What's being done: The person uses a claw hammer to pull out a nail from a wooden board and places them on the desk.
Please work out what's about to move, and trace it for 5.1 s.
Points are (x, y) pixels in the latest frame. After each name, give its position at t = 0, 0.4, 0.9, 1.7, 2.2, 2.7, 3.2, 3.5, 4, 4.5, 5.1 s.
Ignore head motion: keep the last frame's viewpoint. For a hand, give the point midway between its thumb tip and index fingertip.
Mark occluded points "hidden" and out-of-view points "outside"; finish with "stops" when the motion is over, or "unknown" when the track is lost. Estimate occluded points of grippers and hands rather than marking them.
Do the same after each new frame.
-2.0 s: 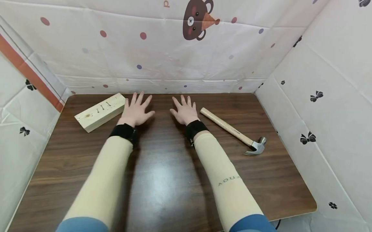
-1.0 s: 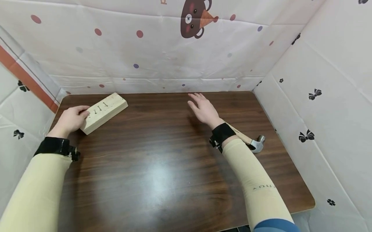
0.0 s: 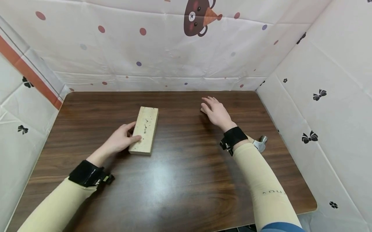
wooden board: (145, 130) (156, 131) (149, 128) stops
claw hammer with wooden handle: (249, 139) (249, 139) (227, 126) (227, 121) (227, 117) (217, 119) (194, 118) (188, 112) (187, 110) (198, 113) (197, 98)
left hand: (138, 129) (150, 131) (130, 117) (123, 116) (123, 111) (136, 98) (168, 90) (187, 95) (193, 108) (192, 107) (198, 102)
right hand: (203, 100) (206, 102) (212, 115) (212, 111) (219, 91) (229, 78) (222, 80) (215, 80) (214, 78) (218, 77) (229, 46)

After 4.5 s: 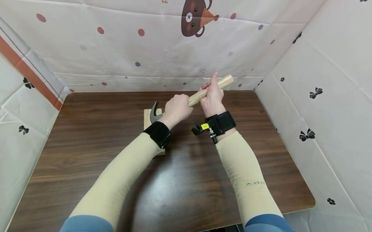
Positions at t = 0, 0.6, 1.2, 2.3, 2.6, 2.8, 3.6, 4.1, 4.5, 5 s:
wooden board: (149, 122) (149, 122) (149, 122) (149, 122) (149, 122) (149, 122) (161, 131) stops
claw hammer with wooden handle: (187, 103) (194, 92) (199, 105) (199, 107) (192, 110) (185, 111) (173, 111) (169, 111) (169, 110) (168, 109)
left hand: (190, 107) (196, 100) (202, 113) (178, 104) (146, 106) (149, 109) (156, 112) stops
right hand: (215, 76) (224, 46) (225, 70) (216, 69) (199, 67) (187, 67) (163, 67) (157, 67) (157, 66) (155, 64)

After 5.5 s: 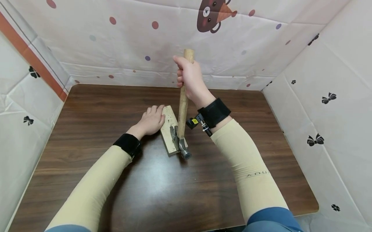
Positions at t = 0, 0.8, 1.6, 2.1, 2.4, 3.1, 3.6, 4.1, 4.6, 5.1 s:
claw hammer with wooden handle: (183, 108) (193, 114) (206, 132) (208, 131) (212, 132) (213, 135) (211, 136) (208, 134) stops
small metal nail: (174, 132) (181, 133) (184, 138) (185, 139) (190, 139) (176, 136) (175, 135) (117, 129) (106, 135) (105, 136)
left hand: (164, 109) (164, 109) (164, 109) (165, 108) (169, 128) (172, 140) (170, 134) (115, 133) (102, 141) (102, 140)
right hand: (179, 61) (197, 72) (221, 108) (227, 106) (234, 105) (235, 108) (228, 112) (221, 109) (218, 109) (217, 107)

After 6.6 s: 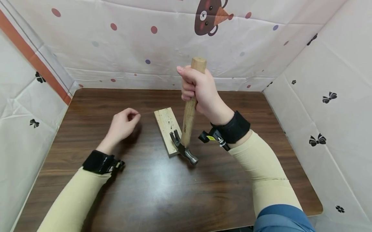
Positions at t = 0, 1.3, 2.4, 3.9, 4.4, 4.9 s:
claw hammer with wooden handle: (189, 115) (174, 103) (177, 105) (191, 120) (193, 123) (197, 123)
left hand: (138, 115) (167, 109) (167, 109) (168, 109) (167, 106) (168, 127)
right hand: (187, 74) (162, 59) (169, 62) (201, 92) (203, 94) (214, 98)

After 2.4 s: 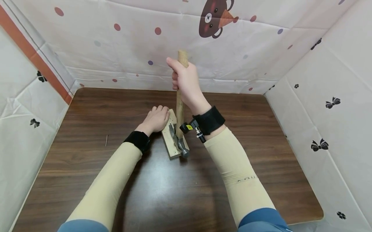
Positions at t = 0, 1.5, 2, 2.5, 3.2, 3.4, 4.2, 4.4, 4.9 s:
claw hammer with wooden handle: (180, 108) (196, 125) (197, 127) (203, 128) (204, 133) stops
small metal nail: (173, 129) (177, 130) (177, 130) (176, 131) (170, 135) (170, 135) (103, 129) (93, 136) (101, 138)
left hand: (169, 111) (170, 111) (169, 108) (170, 129) (168, 137) (168, 136) (102, 134) (90, 141) (96, 144)
right hand: (173, 65) (206, 96) (208, 99) (220, 103) (219, 108) (215, 108) (211, 109) stops

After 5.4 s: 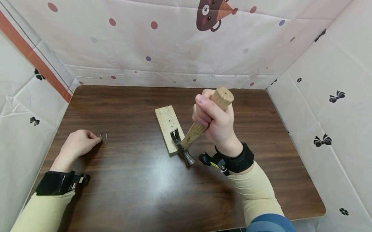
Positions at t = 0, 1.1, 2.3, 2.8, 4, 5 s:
claw hammer with wooden handle: hidden (191, 118) (167, 96) (165, 95) (169, 98) (176, 98)
left hand: (97, 142) (96, 132) (167, 108) stops

